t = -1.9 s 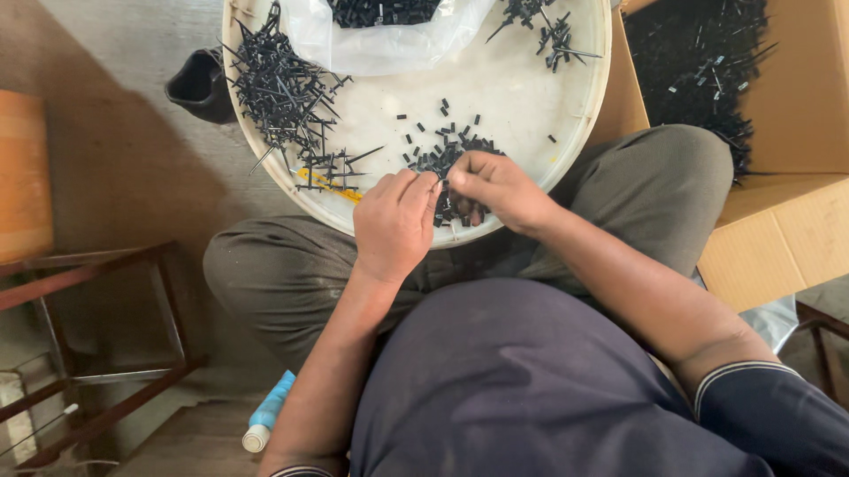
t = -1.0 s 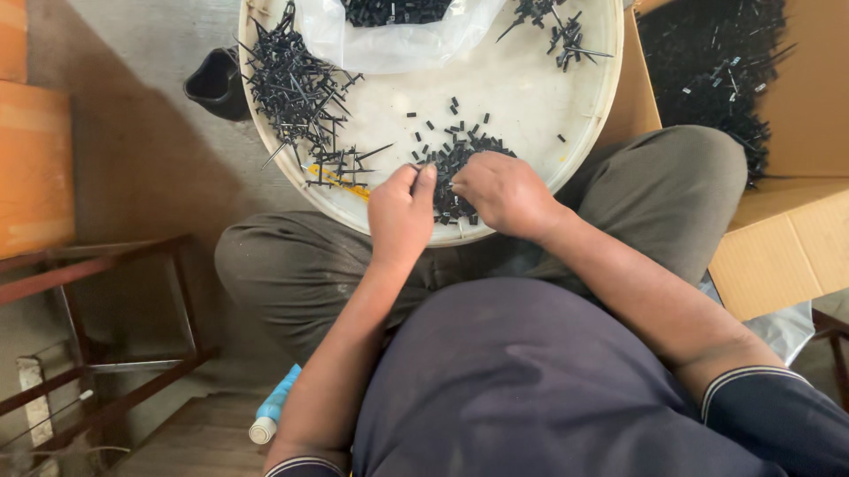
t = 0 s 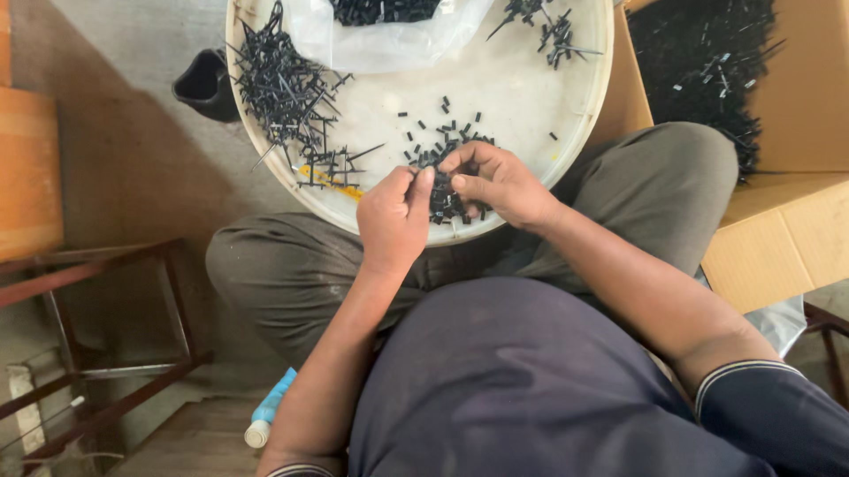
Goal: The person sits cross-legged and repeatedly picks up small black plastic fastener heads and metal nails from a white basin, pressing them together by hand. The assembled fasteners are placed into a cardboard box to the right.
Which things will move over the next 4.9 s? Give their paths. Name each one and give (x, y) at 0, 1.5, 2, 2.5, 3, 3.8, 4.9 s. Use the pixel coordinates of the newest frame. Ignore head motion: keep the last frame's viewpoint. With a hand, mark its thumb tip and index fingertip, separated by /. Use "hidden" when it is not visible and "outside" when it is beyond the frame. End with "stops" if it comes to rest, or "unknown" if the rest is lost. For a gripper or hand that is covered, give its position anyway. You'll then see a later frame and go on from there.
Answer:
yellow utility knife: (333, 183) (333, 183) (333, 183) (352, 184) (373, 201) (372, 212) (367, 194)
thin black plastic sprue: (426, 168) (330, 170) hidden hidden hidden hidden hidden
left hand: (428, 170)/(420, 183) (340, 184)/(333, 192) (326, 142)/(319, 140) (332, 143)/(332, 149) (265, 140)/(270, 143) (283, 147)/(284, 149) (289, 144)/(287, 146)
right hand: (455, 180)/(449, 172) (488, 150)/(483, 141) (475, 154)/(472, 145) (383, 189)/(388, 180) (394, 212)/(396, 195) (393, 219)/(404, 206) (400, 206)/(394, 192)

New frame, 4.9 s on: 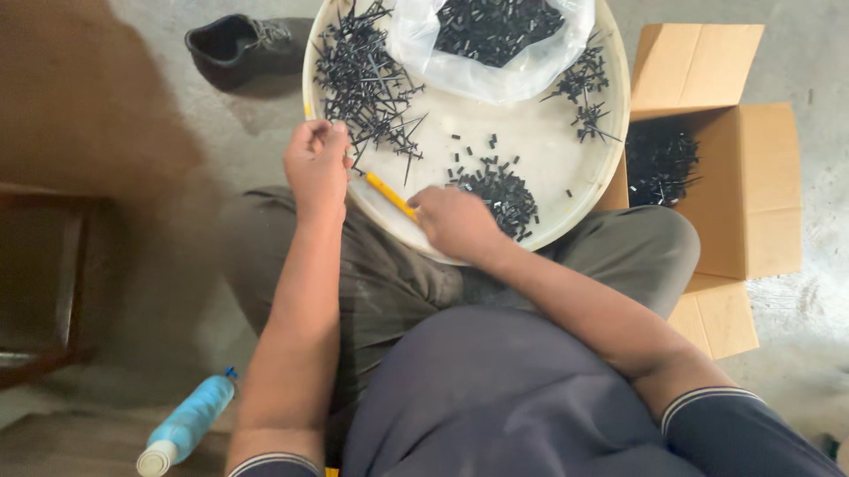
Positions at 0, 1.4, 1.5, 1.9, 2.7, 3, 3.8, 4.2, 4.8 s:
yellow utility knife: (393, 197) (382, 166) stops
pile of small black fastener heads: (499, 197) (475, 214) (490, 208) (506, 197) (504, 200) (494, 180) stops
left hand: (341, 128)/(335, 130) (411, 176)/(404, 173) (441, 198)/(437, 187) (501, 228)/(469, 177) (441, 231)/(443, 200) (435, 221)/(429, 196) (477, 260)/(478, 200) (431, 198)/(460, 167) (434, 227)/(435, 158)
right hand: (420, 217)/(416, 204) (453, 201)/(455, 191) (470, 165)/(473, 144) (519, 190)/(523, 181) (496, 180)/(502, 150) (524, 154)/(537, 129) (559, 143)/(618, 118) (546, 162)/(590, 136) (581, 153)/(582, 145)

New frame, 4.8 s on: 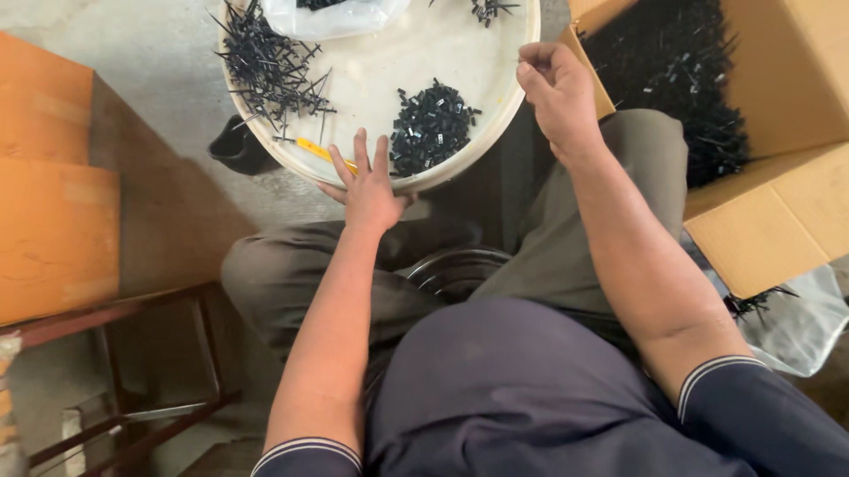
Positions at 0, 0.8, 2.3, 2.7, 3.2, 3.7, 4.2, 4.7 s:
black plastic sprue with fastener heads: (487, 8) (487, 8) (456, 24) (405, 25) (363, 34) (371, 51) (372, 47) (363, 65)
left hand: (411, 202)/(382, 136) (405, 208)/(383, 175) (402, 49)/(393, 24) (415, 63)/(404, 40) (367, 40)/(367, 47) (365, 42)/(362, 44) (361, 43)/(356, 43) (355, 41)/(358, 75)
right hand: (519, 64)/(520, 52) (471, 176)/(461, 149) (502, 12)/(521, 16) (428, 43)/(452, 47) (409, 23)/(405, 16) (398, 54)/(404, 49) (413, 51)/(407, 59) (414, 54)/(414, 54)

